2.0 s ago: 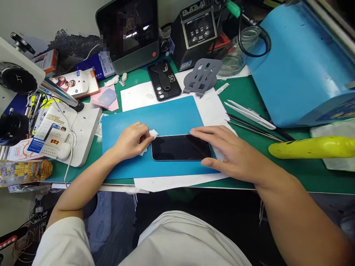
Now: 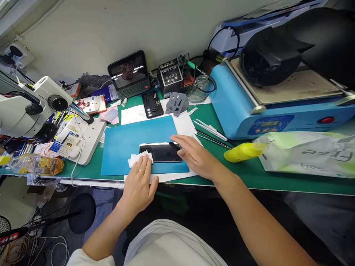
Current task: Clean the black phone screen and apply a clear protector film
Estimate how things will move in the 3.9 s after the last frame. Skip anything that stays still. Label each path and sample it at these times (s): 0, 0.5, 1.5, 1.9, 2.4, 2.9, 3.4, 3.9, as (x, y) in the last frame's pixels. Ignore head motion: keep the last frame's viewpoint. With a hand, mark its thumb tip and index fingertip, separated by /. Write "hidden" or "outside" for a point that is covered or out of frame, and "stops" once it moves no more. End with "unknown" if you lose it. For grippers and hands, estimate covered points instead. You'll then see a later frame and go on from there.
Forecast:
white cleaning wipe: (140, 160) (141, 154) (145, 148) (141, 151) (146, 155) (148, 154) (151, 153) (148, 155)
left hand: (157, 173)/(153, 155) (162, 171)/(154, 151) (163, 166)/(158, 147) (157, 169)/(154, 151) (159, 175)/(158, 155) (158, 174)/(162, 155) (162, 174)/(164, 155) (160, 173)/(161, 154)

